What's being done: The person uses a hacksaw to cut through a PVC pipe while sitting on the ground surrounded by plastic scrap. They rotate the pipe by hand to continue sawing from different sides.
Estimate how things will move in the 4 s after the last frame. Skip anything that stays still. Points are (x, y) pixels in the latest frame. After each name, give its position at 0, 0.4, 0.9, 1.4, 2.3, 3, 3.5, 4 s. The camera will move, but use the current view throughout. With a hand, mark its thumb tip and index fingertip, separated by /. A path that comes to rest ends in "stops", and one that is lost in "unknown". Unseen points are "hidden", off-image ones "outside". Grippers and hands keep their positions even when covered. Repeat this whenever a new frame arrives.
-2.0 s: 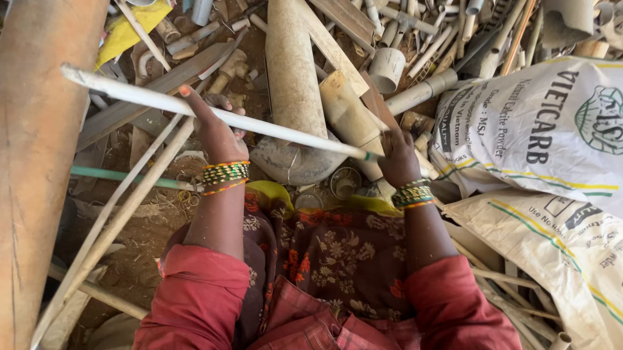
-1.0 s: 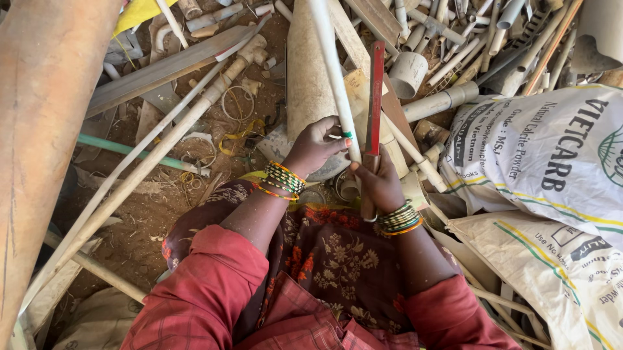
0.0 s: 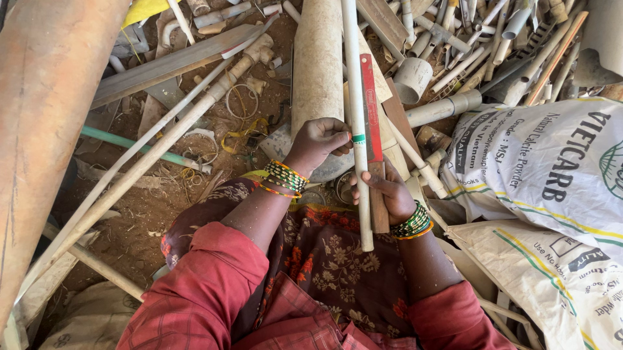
thin white PVC pipe with green tape: (354, 87) (359, 88) (357, 89) (357, 92) (361, 50) (345, 48) (326, 42) (370, 73)
red hacksaw blade with wooden handle: (373, 138) (376, 138) (374, 140) (376, 140) (377, 127) (378, 136) (369, 124) (395, 138)
left hand: (347, 134)/(348, 134) (345, 131)/(348, 132) (349, 134)/(353, 133) (349, 136)/(353, 136) (350, 131)/(349, 124) (362, 143)/(365, 135) (352, 140)/(355, 133) (368, 147)/(370, 121)
right hand: (365, 174)/(361, 155) (369, 172)/(364, 155) (374, 171)/(362, 161) (375, 172)/(362, 165) (364, 169)/(378, 141) (364, 181)/(375, 153) (361, 180)/(372, 155) (376, 174)/(380, 151)

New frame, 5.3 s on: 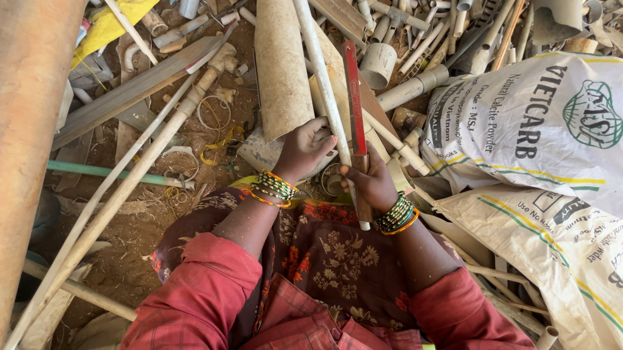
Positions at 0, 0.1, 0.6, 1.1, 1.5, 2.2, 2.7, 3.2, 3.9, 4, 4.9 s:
thin white PVC pipe with green tape: (322, 78) (321, 79) (323, 79) (323, 79) (322, 79) (324, 82) (328, 82) (331, 83) (336, 84) (334, 83) (328, 84)

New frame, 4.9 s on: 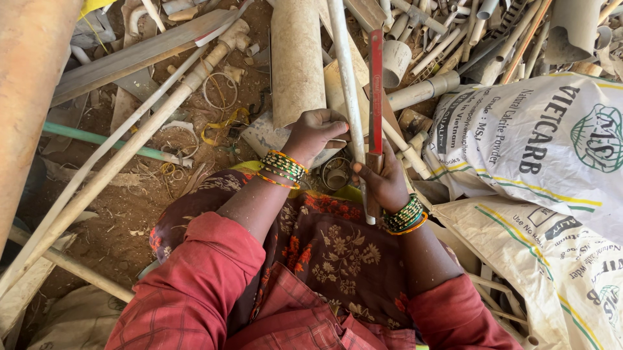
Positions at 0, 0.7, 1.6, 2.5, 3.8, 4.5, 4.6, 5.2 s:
thin white PVC pipe with green tape: (348, 76) (364, 80) (348, 79) (355, 75) (367, 82) (356, 81) stops
left hand: (344, 123)/(346, 124) (345, 120)/(350, 120) (346, 124)/(347, 127) (350, 125)/(352, 124) (353, 119)/(362, 119) stops

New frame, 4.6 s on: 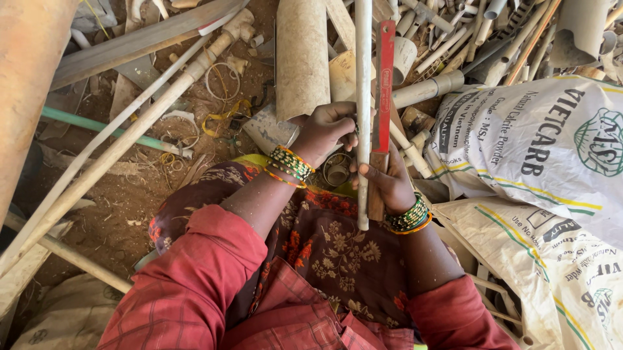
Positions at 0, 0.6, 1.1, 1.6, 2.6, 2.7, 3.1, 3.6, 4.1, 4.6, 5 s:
thin white PVC pipe with green tape: (363, 76) (365, 75) (367, 76) (363, 75) (364, 73) (363, 73) (317, 66) (269, 59) (299, 53) (283, 38) (316, 42)
red hacksaw blade with wooden handle: (383, 119) (383, 116) (385, 116) (383, 115) (384, 117) (384, 117) (373, 114) (543, 171) (532, 124) (478, 98) (371, 115)
left hand: (357, 120)/(369, 115) (356, 120)/(369, 116) (360, 122)/(372, 114) (356, 118)/(372, 109) (359, 119)/(366, 78) (361, 118)/(357, 67) (327, 109)/(356, 95) (324, 90)/(332, 74) (334, 82)/(346, 66) (326, 70)/(322, 60) (340, 82)/(337, 73)
right hand: (362, 165)/(363, 138) (361, 164)/(364, 136) (364, 164)/(366, 137) (359, 164)/(364, 134) (362, 160)/(365, 135) (361, 163)/(366, 136) (364, 160)/(376, 134) (503, 153)/(547, 154) (460, 139)/(493, 131) (415, 139)/(428, 128) (363, 164)/(373, 144)

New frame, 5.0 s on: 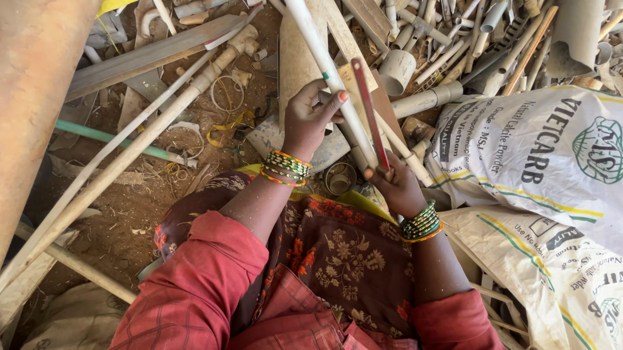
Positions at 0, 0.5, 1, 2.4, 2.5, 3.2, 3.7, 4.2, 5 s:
thin white PVC pipe with green tape: (319, 56) (315, 65) (295, 43) (301, 42) (301, 43) (299, 42) (289, 43) (289, 39) (333, 41)
red hacksaw blade with wooden handle: (373, 124) (384, 126) (381, 134) (378, 134) (378, 134) (378, 136) (375, 138) (378, 139) (394, 137)
left hand: (343, 94)/(340, 86) (322, 84)/(326, 74) (324, 91)/(331, 86) (329, 90)/(335, 79) (331, 90)/(335, 79) (326, 88)/(335, 83) (323, 88)/(333, 88) (328, 90)/(334, 86) (335, 88)/(341, 83)
right hand: (366, 173)/(375, 153) (379, 164)/(388, 142) (381, 166)/(389, 143) (382, 165)/(390, 144) (382, 165)/(391, 144) (383, 167)/(391, 144) (383, 166)/(389, 141) (384, 167)/(391, 143) (379, 178)/(375, 168)

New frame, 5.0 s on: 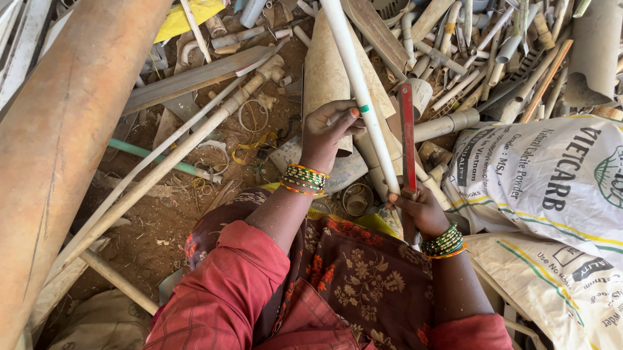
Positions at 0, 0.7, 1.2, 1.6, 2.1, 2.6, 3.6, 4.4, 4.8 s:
thin white PVC pipe with green tape: (352, 68) (358, 70) (351, 72) (333, 76) (339, 71) (340, 74) (421, 70) (474, 103) (475, 118)
red hacksaw blade with wooden handle: (409, 157) (413, 157) (410, 157) (402, 157) (405, 153) (410, 153) (439, 139) (421, 139) (404, 136)
left hand: (353, 111)/(360, 106) (353, 109)/(358, 107) (353, 110)/(356, 110) (350, 111)/(351, 111) (328, 95)/(337, 110) (344, 102)/(346, 102) (366, 144)/(358, 128) (381, 159)/(370, 156) (378, 165)/(374, 158)
right hand: (393, 197)/(389, 187) (400, 193)/(394, 186) (395, 192)/(400, 174) (397, 191)/(406, 175) (397, 187)/(405, 172) (399, 186)/(409, 171) (423, 177)/(440, 155) (421, 169)/(419, 162) (411, 174)/(406, 160)

